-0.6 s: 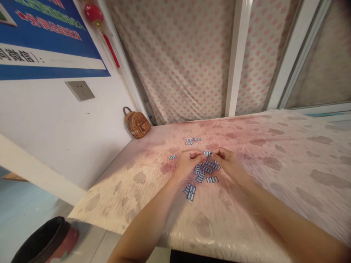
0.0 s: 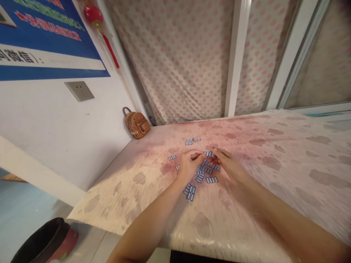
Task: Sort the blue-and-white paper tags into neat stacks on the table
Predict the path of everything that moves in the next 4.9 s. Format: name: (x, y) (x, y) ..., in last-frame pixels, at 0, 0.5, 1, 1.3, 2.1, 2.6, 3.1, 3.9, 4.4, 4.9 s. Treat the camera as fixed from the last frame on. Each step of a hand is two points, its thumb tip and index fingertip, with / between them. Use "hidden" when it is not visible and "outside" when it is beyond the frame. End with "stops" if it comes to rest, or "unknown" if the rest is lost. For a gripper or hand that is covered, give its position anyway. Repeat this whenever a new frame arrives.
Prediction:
stack of blue-and-white paper tags: (209, 154) (206, 153) (206, 155) (199, 141) stops
stack of blue-and-white paper tags: (172, 158) (172, 158) (172, 158) (172, 158) (172, 158) (173, 157) (173, 157) (216, 147) stops
left hand: (206, 155)/(206, 156) (206, 154)/(205, 156) (200, 154)/(200, 156) (194, 142)/(194, 143) (195, 144)/(190, 142) (188, 142)/(184, 142) (172, 159)/(169, 158) (199, 155)/(196, 156) (195, 171)/(196, 168) (199, 164)/(198, 160)
right hand: (211, 149)/(210, 154) (210, 153)/(211, 156) (210, 154)/(210, 156) (217, 148)/(219, 149) (217, 149)/(218, 149) (219, 148)/(219, 148) (218, 150)/(219, 150) stops

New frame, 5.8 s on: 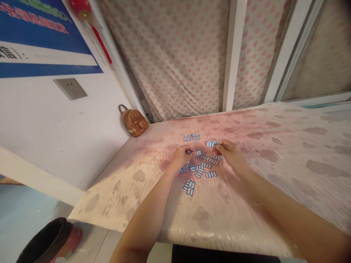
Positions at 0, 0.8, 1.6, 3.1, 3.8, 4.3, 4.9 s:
stack of blue-and-white paper tags: (212, 144) (205, 150) (205, 150) (205, 150) (213, 142) (213, 142) (209, 145)
left hand: (196, 153)/(195, 154) (204, 151)/(198, 150) (205, 151)/(201, 154) (201, 149)/(201, 154) (199, 155)/(197, 153) (203, 162)/(199, 161) (207, 151)/(200, 152)
right hand: (214, 145)/(216, 148) (207, 147)/(208, 152) (204, 149)/(207, 154) (206, 150)/(207, 154) (214, 142)/(217, 147) (214, 143)/(216, 147) (213, 147)/(212, 149)

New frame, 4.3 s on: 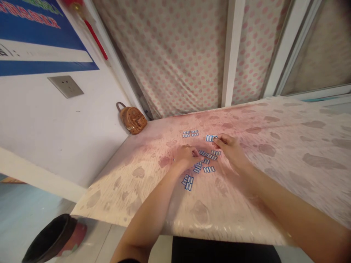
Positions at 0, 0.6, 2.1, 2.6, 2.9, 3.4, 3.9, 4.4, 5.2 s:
stack of blue-and-white paper tags: (211, 138) (208, 141) (203, 144) (204, 145) (204, 144) (202, 143) (203, 144) (206, 142) (207, 143)
left hand: (201, 157)/(198, 156) (205, 146)/(199, 148) (204, 146)/(200, 146) (203, 144)/(203, 147) (201, 144)/(201, 147) (201, 144)/(201, 147) (202, 145)/(202, 148) (195, 164)/(197, 162) (199, 145)/(196, 145)
right hand: (212, 138)/(214, 143) (211, 142)/(211, 145) (206, 145)/(209, 151) (208, 144)/(210, 149) (205, 149)/(200, 138) (206, 145)/(202, 143) (206, 143)/(208, 148) (211, 141)/(212, 145) (210, 142)/(212, 145)

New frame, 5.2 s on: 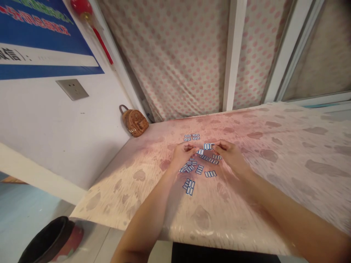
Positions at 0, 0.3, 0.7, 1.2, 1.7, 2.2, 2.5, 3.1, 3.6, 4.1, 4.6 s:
stack of blue-and-white paper tags: (208, 147) (208, 147) (207, 148) (205, 148) (205, 148) (205, 148) (206, 148) (213, 141) (206, 152) stops
blue-and-white paper tag: (211, 174) (211, 174) (211, 174) (211, 174) (211, 174) (211, 174) (211, 174) (211, 173) (205, 152) hidden hidden
left hand: (201, 149)/(197, 149) (202, 148)/(198, 149) (205, 148)/(200, 152) (204, 148)/(200, 147) (204, 148)/(201, 149) (202, 146)/(202, 150) (202, 148)/(202, 152) (209, 174)/(207, 170) (204, 157)/(199, 157) (203, 157)/(198, 157) (206, 155)/(202, 152)
right hand: (212, 146)/(213, 150) (211, 146)/(213, 150) (211, 148)/(212, 151) (209, 146)/(210, 150) (207, 150)/(204, 146) (209, 147)/(210, 154) (210, 146)/(211, 153) (218, 141)/(217, 146) (207, 149)/(210, 154) (204, 153)/(206, 158) (205, 149)/(206, 155)

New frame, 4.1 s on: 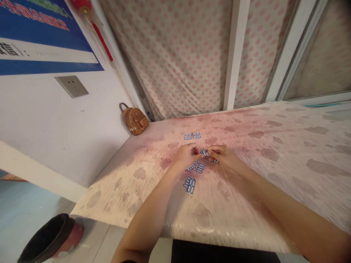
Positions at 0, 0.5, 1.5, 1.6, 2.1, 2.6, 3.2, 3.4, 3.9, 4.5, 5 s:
stack of blue-and-white paper tags: (205, 153) (204, 150) (208, 147) (208, 146) (207, 146) (208, 145) (206, 144) (206, 144) (206, 146) (193, 140) (189, 141)
left hand: (204, 156)/(199, 156) (207, 153)/(203, 150) (207, 151)/(204, 144) (207, 152)/(206, 141) (206, 151)/(206, 142) (206, 146)/(205, 149) (204, 145)/(204, 150) (204, 146)/(203, 150) (202, 146)/(202, 149) (190, 142)/(188, 143) (186, 143)/(182, 143)
right hand: (205, 151)/(207, 156) (206, 148)/(207, 154) (209, 146)/(211, 151) (210, 145)/(211, 151) (209, 147)/(209, 152) (209, 145)/(209, 151) (208, 149)/(204, 141) (209, 146)/(207, 148) (209, 146)/(210, 152) (219, 139)/(218, 145) (216, 142)/(216, 147)

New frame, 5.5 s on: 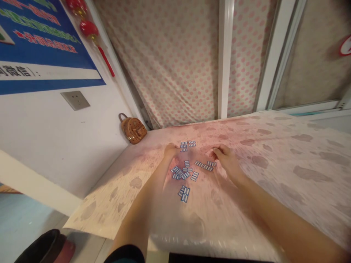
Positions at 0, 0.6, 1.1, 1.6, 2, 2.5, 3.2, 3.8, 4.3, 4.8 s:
stack of blue-and-white paper tags: (212, 164) (210, 164) (209, 158) (202, 157) (202, 157) (200, 155) (202, 155) (206, 149) (204, 153) (201, 155)
blue-and-white paper tag: (208, 168) (208, 168) (208, 168) (208, 168) (208, 168) (208, 168) (208, 168) (210, 170) (205, 156) (203, 155)
right hand: (213, 148)/(212, 152) (213, 163)/(215, 161) (215, 159)/(213, 161) (207, 158)/(206, 160) (206, 157)/(207, 160) (204, 160)/(200, 151) (207, 155)/(207, 159) (210, 149)/(211, 154) (208, 152)/(207, 155) (204, 155)/(204, 158)

